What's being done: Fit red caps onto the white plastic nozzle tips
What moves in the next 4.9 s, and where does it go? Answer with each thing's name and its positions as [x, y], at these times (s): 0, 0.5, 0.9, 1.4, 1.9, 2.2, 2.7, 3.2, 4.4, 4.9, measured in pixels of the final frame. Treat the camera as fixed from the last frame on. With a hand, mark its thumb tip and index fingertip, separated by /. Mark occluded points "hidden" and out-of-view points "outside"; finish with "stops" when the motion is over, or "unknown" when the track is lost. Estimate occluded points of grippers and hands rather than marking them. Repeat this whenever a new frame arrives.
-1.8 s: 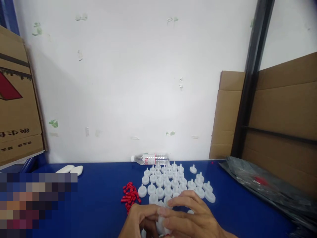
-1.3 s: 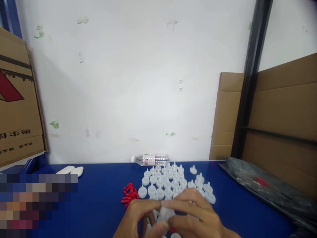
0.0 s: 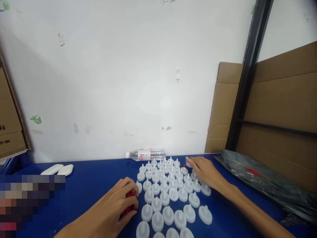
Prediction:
white plastic nozzle: [189, 164] [187, 160] [155, 207] [159, 219] [157, 219] [159, 219] [158, 220] [184, 163] [188, 167] [188, 167]
small red cap: hidden hidden hidden hidden [150, 218] [150, 217] [168, 179] [178, 157] [189, 162] [189, 162]
left hand: [132, 206]/[134, 216] [136, 195]/[144, 196] [142, 211]/[150, 208] [146, 220]/[155, 219] [150, 217]/[150, 222] [147, 213]/[151, 221] [147, 214]/[144, 233] [130, 189]/[134, 196] [135, 194]/[135, 205] [135, 190]/[136, 197]
right hand: [188, 159]/[187, 166] [185, 160]/[185, 158] [167, 215]/[160, 214] [164, 225]/[160, 230] [165, 226]/[161, 232] [167, 224]/outside [166, 223]/outside [186, 168]/[175, 161] [194, 172]/[196, 169] [194, 170]/[196, 168]

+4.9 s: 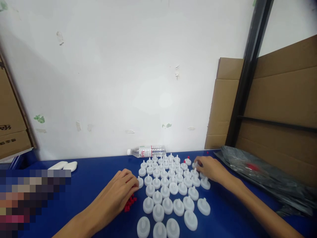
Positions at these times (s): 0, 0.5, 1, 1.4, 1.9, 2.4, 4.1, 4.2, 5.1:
white plastic nozzle: [196, 165] [177, 163] [157, 198] [161, 205] [161, 207] [160, 212] [159, 214] [158, 211] [196, 161]
small red cap: hidden hidden hidden [154, 206] [152, 207] [151, 207] hidden [150, 213] [195, 157]
left hand: [136, 184]/[137, 191] [137, 187]/[146, 187] [145, 206]/[152, 207] [145, 215]/[155, 212] [146, 214]/[153, 209] [144, 209]/[151, 205] [144, 213]/[153, 211] [143, 210]/[153, 209] [133, 198]/[136, 200]
right hand: [194, 165]/[196, 163] [177, 168]/[174, 159] [165, 204]/[156, 191] [162, 207]/[155, 195] [165, 210]/[155, 194] [162, 223]/[153, 197] unknown

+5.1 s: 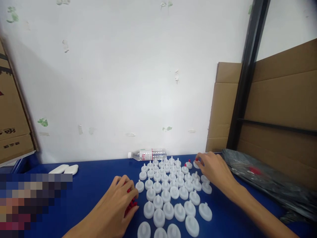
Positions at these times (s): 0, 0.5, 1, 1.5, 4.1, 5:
white plastic nozzle: [205, 179] [205, 179] [204, 178] [187, 160] [193, 167] [193, 168]
left hand: [134, 202]/[137, 204] [137, 196]/[139, 202] [140, 192]/[145, 194] [141, 192]/[147, 191] outside [142, 200]/[149, 202]
right hand: [197, 160]/[198, 162] [202, 164]/[205, 168] [205, 178]/[206, 174] [188, 162]/[185, 156] [193, 165]/[192, 167] [192, 167]/[191, 169]

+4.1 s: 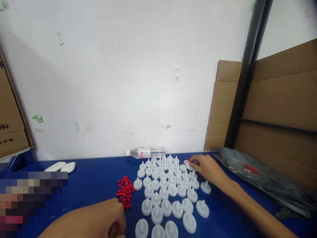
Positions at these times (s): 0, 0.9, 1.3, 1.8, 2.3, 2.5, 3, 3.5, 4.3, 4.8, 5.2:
white plastic nozzle: [193, 175] [193, 175] [193, 175] [192, 170] [168, 184] [160, 198] [159, 200] [159, 201] [156, 200] [198, 156] [202, 174]
small red cap: hidden hidden hidden hidden hidden hidden hidden [152, 201] [180, 167] [191, 154] [195, 160]
left hand: [120, 237]/outside [140, 197]/[147, 199] [139, 195]/[147, 197] [139, 190]/[143, 189] [143, 198]/[151, 194] [147, 207]/[157, 201] [150, 211]/[158, 205] [147, 203]/[153, 202] [147, 204]/[153, 206] [131, 190]/[130, 199] [128, 204]/[128, 209]
right hand: [191, 163]/[190, 165] [190, 165]/[189, 167] [192, 161]/[190, 163] [193, 166]/[195, 168] [168, 186]/[164, 184] [162, 199]/[157, 195] [161, 205]/[154, 201] [163, 205]/[151, 196] [166, 203]/[150, 199] [193, 155]/[193, 155] [201, 172]/[201, 170]

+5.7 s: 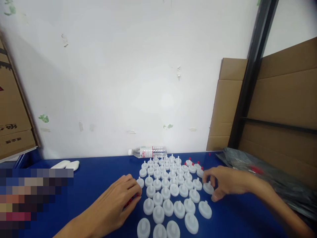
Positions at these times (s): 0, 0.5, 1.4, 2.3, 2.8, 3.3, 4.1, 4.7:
white plastic nozzle: [209, 188] [215, 193] [214, 192] [161, 209] [162, 209] [163, 212] [161, 214] [194, 159]
small red cap: hidden hidden hidden [152, 207] [153, 207] [154, 207] [178, 171] [189, 155]
left hand: [138, 195]/[138, 203] [140, 192]/[146, 195] [144, 197]/[149, 200] [150, 210]/[157, 205] [149, 211]/[155, 207] [154, 207]/[154, 212] [152, 208]/[149, 225] [134, 190]/[136, 196]
right hand: [216, 199]/[205, 184] [225, 203]/[213, 188] [221, 200]/[213, 190] [160, 225]/[156, 197] [158, 223]/[155, 197] [159, 227]/[158, 203] [157, 227]/[157, 206] [189, 156]/[192, 157]

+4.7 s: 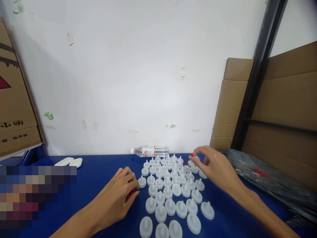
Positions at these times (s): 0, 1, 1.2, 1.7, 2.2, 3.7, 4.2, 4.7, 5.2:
white plastic nozzle: [197, 159] [197, 173] stops
white plastic nozzle: [200, 185] [200, 185] [200, 185] [191, 160] [171, 186] [167, 199] stops
small red cap: [192, 155] [198, 167] [198, 167] [199, 170] stops
left hand: [136, 188]/[138, 194] [137, 191]/[139, 199] [138, 193]/[140, 198] [141, 185]/[143, 189] [148, 201]/[160, 199] [155, 218]/[165, 214] [156, 217]/[165, 217] [156, 217]/[166, 214] [151, 215]/[165, 211]
right hand: [192, 156]/[194, 158] [198, 168]/[202, 172] [200, 182]/[199, 181] [193, 161]/[193, 163] [175, 190]/[168, 189] [169, 206]/[161, 204] [168, 208]/[161, 204] [167, 209]/[160, 206] [168, 203]/[161, 202]

